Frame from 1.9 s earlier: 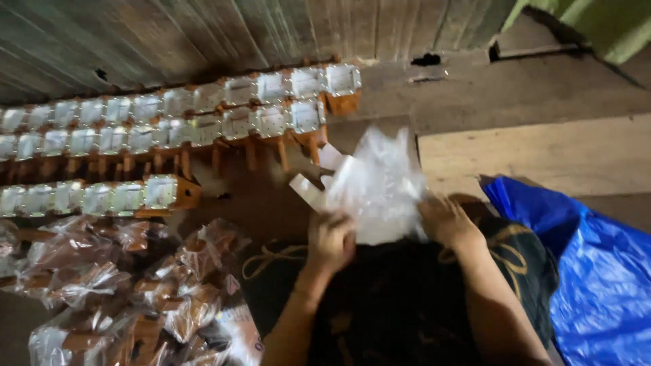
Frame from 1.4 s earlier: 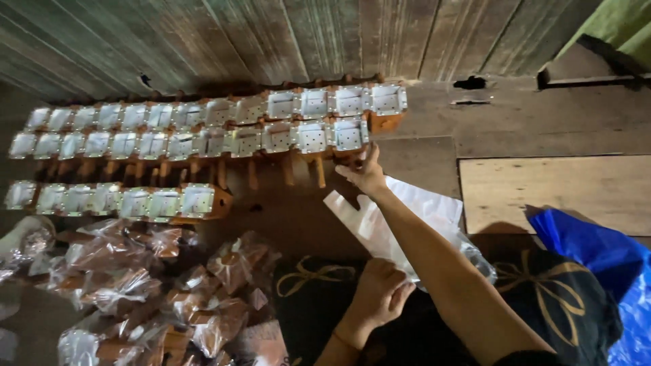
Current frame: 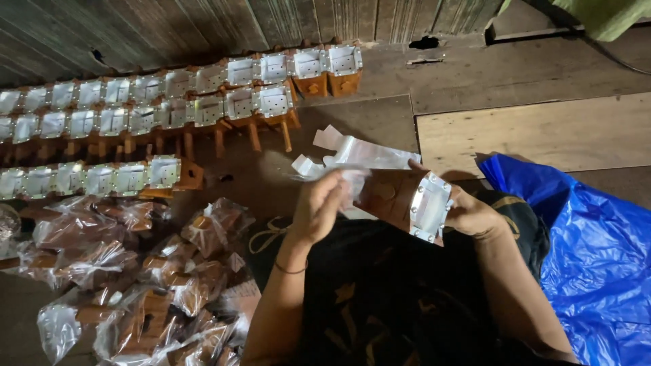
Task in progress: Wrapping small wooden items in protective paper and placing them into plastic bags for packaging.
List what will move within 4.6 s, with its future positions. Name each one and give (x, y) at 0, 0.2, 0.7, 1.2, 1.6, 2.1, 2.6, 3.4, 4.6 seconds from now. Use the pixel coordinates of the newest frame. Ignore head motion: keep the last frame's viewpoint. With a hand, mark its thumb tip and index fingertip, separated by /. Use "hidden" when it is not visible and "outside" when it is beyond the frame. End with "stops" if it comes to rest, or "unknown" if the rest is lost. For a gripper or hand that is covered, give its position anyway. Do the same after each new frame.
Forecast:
wooden block with metal top and peg: (405, 201) (411, 212) (395, 223) (386, 233) (386, 232) (387, 213) (379, 214) (377, 204) (383, 191)
clear plastic bag: (341, 183) (355, 184) (343, 184) (341, 192) (353, 199) (334, 192) (345, 201) (375, 197) (379, 193)
left hand: (347, 185)/(361, 187) (341, 184)/(353, 183) (335, 189)/(342, 181) (331, 186)/(332, 186) (362, 204)/(363, 203) (321, 194)/(322, 187) (352, 210)/(340, 221) (345, 205)/(348, 201) (373, 200)/(360, 201)
right hand: (434, 223)/(421, 163) (440, 230)/(425, 160) (430, 235)/(422, 218) (422, 234)/(390, 188) (406, 236)/(381, 183) (404, 248)/(392, 215) (390, 229)/(391, 203) (404, 213)/(406, 203) (397, 202)/(412, 195)

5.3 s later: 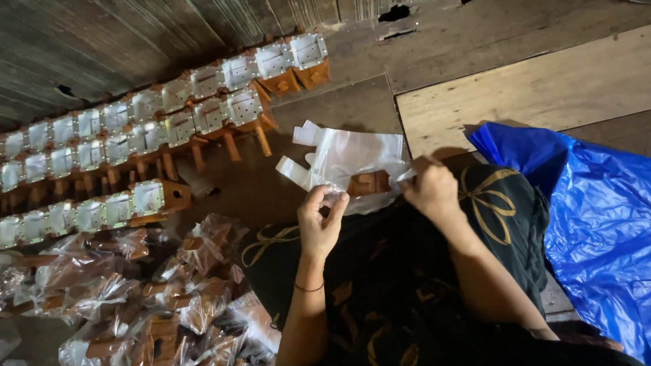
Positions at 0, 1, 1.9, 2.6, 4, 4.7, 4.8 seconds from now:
clear plastic bag: (370, 189) (365, 184) (363, 186) (359, 185) stops
left hand: (346, 194)/(339, 193) (347, 166)/(335, 155) (347, 171)/(338, 154) (345, 170)/(353, 160) (353, 167)/(344, 162) (343, 173)/(336, 151) (342, 173)/(336, 152)
right hand: (402, 181)/(413, 174) (363, 152)/(364, 153) (363, 163)/(355, 158) (360, 172)/(358, 174) (355, 160)/(357, 162) (353, 159)/(352, 153) (351, 162)/(349, 163)

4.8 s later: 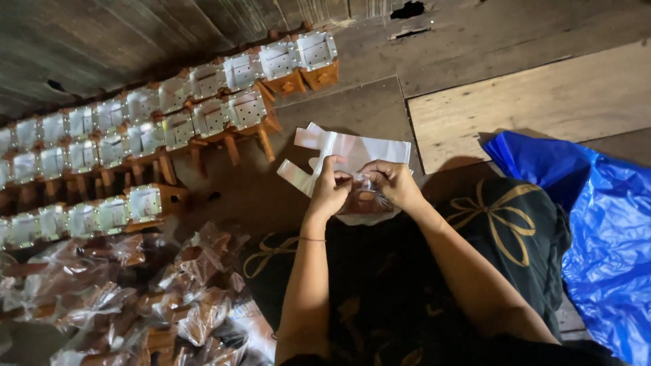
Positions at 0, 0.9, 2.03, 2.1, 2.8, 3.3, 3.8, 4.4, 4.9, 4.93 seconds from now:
wooden block with metal top and peg: (365, 198) (362, 198) outside outside hidden hidden hidden hidden hidden hidden
clear plastic bag: (365, 198) (363, 200) outside outside hidden hidden hidden hidden hidden hidden
clear plastic bag: hidden (359, 155) (359, 155) (359, 155) (356, 164) (357, 169) (383, 183) (396, 176) (390, 205) (391, 209)
left hand: (350, 184)/(344, 162) (344, 181)/(341, 169) outside outside outside (320, 252)/(293, 216) (388, 192)/(375, 140) (381, 202)/(373, 177) (377, 256)/(343, 173) (385, 262)/(360, 181)
right hand: (361, 175)/(359, 175) (370, 175)/(368, 176) (402, 145)/(401, 140) (400, 147)/(399, 141) (398, 168)/(410, 153) (399, 164)/(398, 156) (399, 186)/(408, 166) (390, 187)/(381, 187) (419, 202)/(406, 199) (405, 213)/(389, 216)

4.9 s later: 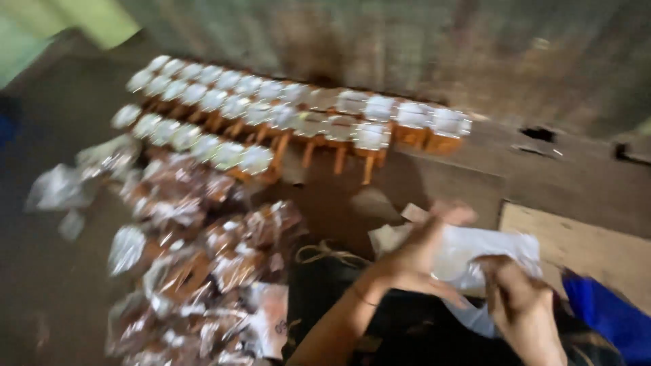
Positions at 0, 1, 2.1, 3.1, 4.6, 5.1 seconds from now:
wooden block with metal top and peg: (448, 128) (448, 128) (448, 128) (454, 139) (476, 263) (458, 256)
clear plastic bag: (478, 269) (448, 243) (420, 236) (430, 248) (414, 240) (411, 239)
left hand: (463, 304)/(471, 229) (409, 235)/(409, 241) (391, 229)/(394, 218) (400, 236)/(392, 238) (406, 214)/(403, 209) (402, 236)/(406, 215)
right hand: (497, 276)/(481, 271) (484, 241)/(498, 233) (461, 253)/(455, 248) (458, 159)/(464, 147) (487, 268)/(500, 253) (482, 264)/(484, 258)

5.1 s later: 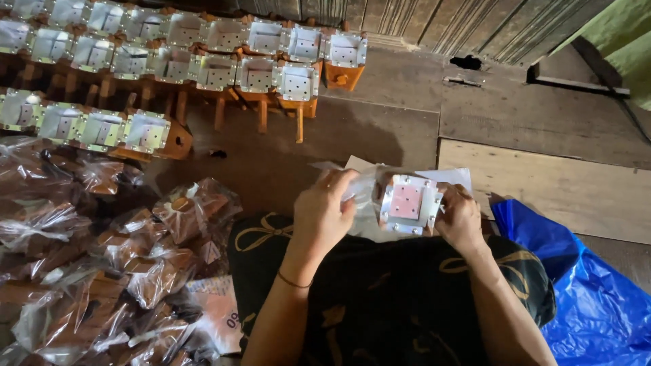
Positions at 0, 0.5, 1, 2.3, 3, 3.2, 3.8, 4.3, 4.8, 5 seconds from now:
wooden block with metal top and peg: (409, 203) (388, 197) (394, 205) (400, 204) (395, 203) (393, 203) (389, 205) (381, 201) (394, 201) (393, 203)
clear plastic bag: (364, 201) (371, 193) (384, 203) (389, 205) (386, 207) (384, 208) (381, 211) (376, 208) (384, 208) (383, 209)
left hand: (355, 200)/(357, 177) (352, 201)/(354, 193) (387, 199)/(390, 204) (385, 183)/(380, 174) (382, 190)/(374, 171) (380, 187)/(371, 173) (378, 189)/(384, 172) (352, 189)/(353, 184) (372, 185)/(373, 185) (386, 187)/(379, 181)
right hand: (431, 207)/(434, 201) (415, 211)/(421, 200) (400, 206)/(408, 201) (405, 183)/(407, 177) (398, 174)/(394, 174) (393, 189)/(390, 191) (387, 213)/(382, 191) (410, 202)/(407, 199) (399, 180)/(395, 182) (387, 180)/(388, 180)

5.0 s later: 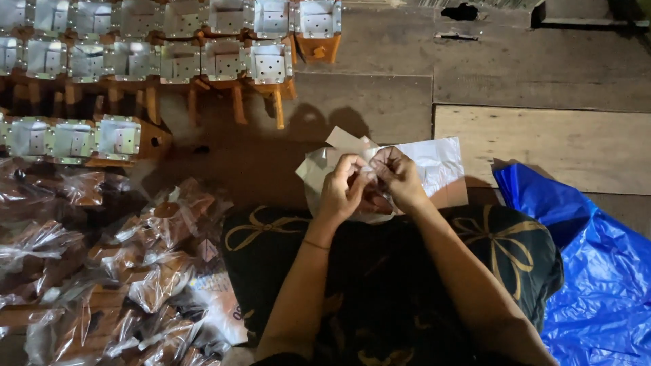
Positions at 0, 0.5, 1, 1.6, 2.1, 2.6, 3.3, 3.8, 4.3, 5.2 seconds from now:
wooden block with metal top and peg: (372, 195) (371, 194) (368, 193) (368, 193) (366, 192) (366, 193) (382, 187) (41, 345) outside hidden
clear plastic bag: (371, 194) (370, 194) (367, 194) (368, 194) (365, 193) (365, 193) (380, 182) (45, 342) outside hidden
clear plastic bag: (433, 165) (433, 165) (433, 165) (433, 165) (433, 165) (433, 165) (425, 166) (429, 168) (439, 154) (478, 208)
left hand: (371, 172)/(363, 165) (375, 173)/(368, 135) (359, 172)/(344, 131) (361, 172)/(351, 129) (361, 167)/(363, 146) (349, 168)/(347, 149) (381, 188)/(375, 175) outside/(26, 347) outside unknown
right hand: (373, 162)/(374, 162) (364, 163)/(364, 158) (370, 173)/(371, 169) (372, 176)/(371, 167) (368, 172)/(370, 168) (382, 178)/(382, 172) (431, 167)/(462, 157) (439, 166)/(461, 158) (473, 141)/(473, 148) (488, 175)/(501, 161)

